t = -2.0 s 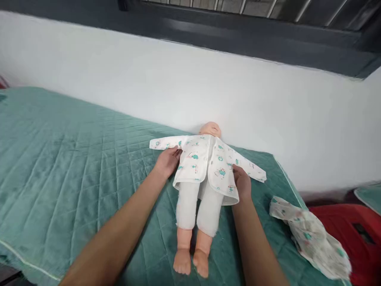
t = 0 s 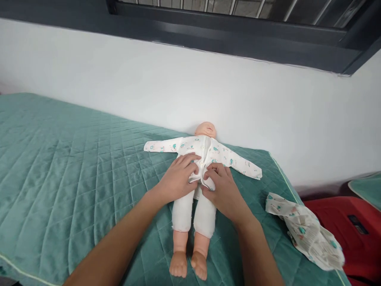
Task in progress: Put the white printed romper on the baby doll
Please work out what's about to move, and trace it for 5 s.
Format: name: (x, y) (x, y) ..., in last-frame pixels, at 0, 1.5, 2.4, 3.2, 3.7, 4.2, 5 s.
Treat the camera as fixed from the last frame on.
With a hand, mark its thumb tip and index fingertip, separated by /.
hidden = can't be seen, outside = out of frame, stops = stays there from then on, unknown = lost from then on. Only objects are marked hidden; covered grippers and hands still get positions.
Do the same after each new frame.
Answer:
white printed baby pants: (306, 230) (306, 227) hidden hidden hidden outside outside
left hand: (195, 179)/(197, 177) (154, 206)/(158, 198) unknown
right hand: (206, 185)/(205, 181) (308, 243)/(325, 251) unknown

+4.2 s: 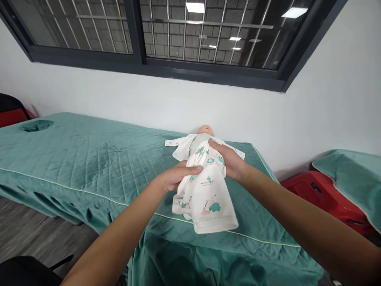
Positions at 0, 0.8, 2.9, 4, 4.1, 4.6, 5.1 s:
white printed baby pants: (205, 187) (210, 200) (212, 177) (206, 170) stops
left hand: (202, 166)/(206, 164) (210, 184)/(211, 181) (220, 150)/(215, 153) (206, 147)/(204, 145) (206, 148)/(204, 146) (212, 154)/(207, 155) (202, 142)/(203, 147)
right hand: (209, 139)/(198, 145) (214, 189)/(214, 190) (225, 151)/(224, 157) (214, 154)/(215, 154) (210, 154)/(211, 153) (215, 143)/(210, 144) (205, 155)/(202, 156)

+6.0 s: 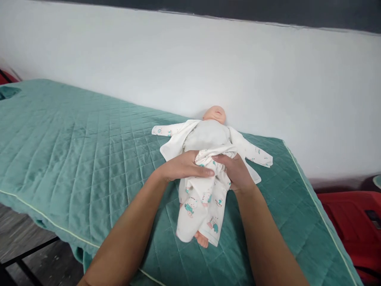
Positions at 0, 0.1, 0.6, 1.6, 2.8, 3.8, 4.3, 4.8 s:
white printed baby pants: (204, 192) (203, 192) (199, 187) (199, 205) (194, 220) (195, 216) (191, 210) (193, 203)
left hand: (216, 174)/(220, 163) (214, 176)/(219, 166) (203, 146)/(210, 145) (184, 193)/(193, 187) (171, 239)/(173, 224) (176, 213)/(181, 202) (173, 179)/(175, 178) (175, 165)/(176, 166)
right hand: (211, 156)/(206, 148) (212, 154)/(208, 145) (205, 167)/(200, 160) (195, 175)/(195, 177) (199, 191)/(197, 194) (196, 192)/(199, 195) (195, 194)/(194, 192) (192, 189)/(190, 184)

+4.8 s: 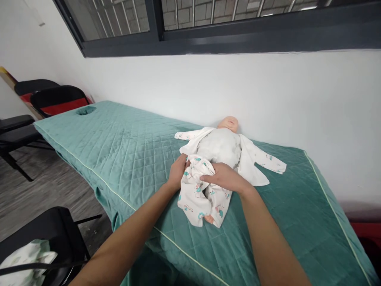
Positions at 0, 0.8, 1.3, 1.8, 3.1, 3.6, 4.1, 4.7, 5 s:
white printed baby pants: (202, 191) (203, 185) (203, 183) (204, 183) (209, 180) (207, 178) (211, 175) (210, 180) (211, 180)
left hand: (191, 161)/(191, 162) (195, 150)/(196, 148) (196, 149)/(196, 147) (187, 162)/(187, 161) (195, 144)/(196, 144) (217, 155)/(210, 157) (206, 137)/(202, 143) (196, 154)/(199, 151) (196, 150)/(199, 147)
right hand: (201, 176)/(201, 175) (208, 168)/(205, 168) (204, 166)/(205, 160) (207, 166)/(205, 159) (225, 150)/(216, 156) (226, 150)/(227, 152) unknown

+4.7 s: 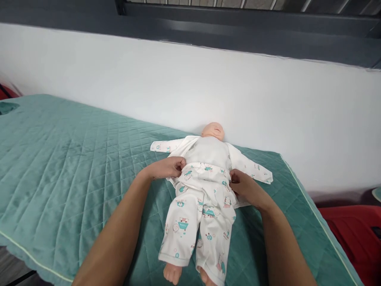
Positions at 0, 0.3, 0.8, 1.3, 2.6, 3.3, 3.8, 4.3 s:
left hand: (180, 176)/(184, 171) (181, 169)/(183, 165) (180, 175)/(185, 167) (180, 176)/(184, 170) (194, 170)/(199, 163) (197, 165)/(200, 161) stops
right hand: (229, 184)/(230, 182) (229, 183)/(229, 178) (227, 183)/(227, 177) (226, 180)/(223, 175) (223, 178)/(220, 168) (223, 176)/(219, 169) (224, 176)/(221, 172) (225, 175)/(222, 172)

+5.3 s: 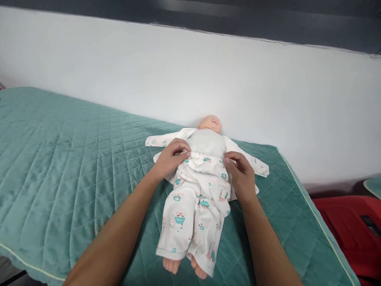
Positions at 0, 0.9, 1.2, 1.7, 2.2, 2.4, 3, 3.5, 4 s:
left hand: (189, 153)/(189, 152) (198, 144)/(191, 147) (200, 139)/(194, 143) (189, 148)/(188, 151) (184, 160)/(186, 155) (184, 159)/(185, 156) (187, 155)/(188, 155) (185, 153)/(182, 153) (183, 153)/(183, 153)
right hand: (226, 159)/(226, 158) (219, 153)/(225, 160) (225, 146)/(230, 154) (226, 152)/(229, 159) (227, 163)/(225, 163) (227, 164)/(224, 164) (226, 166)/(228, 168) (226, 162)/(230, 165) (227, 162)/(229, 164)

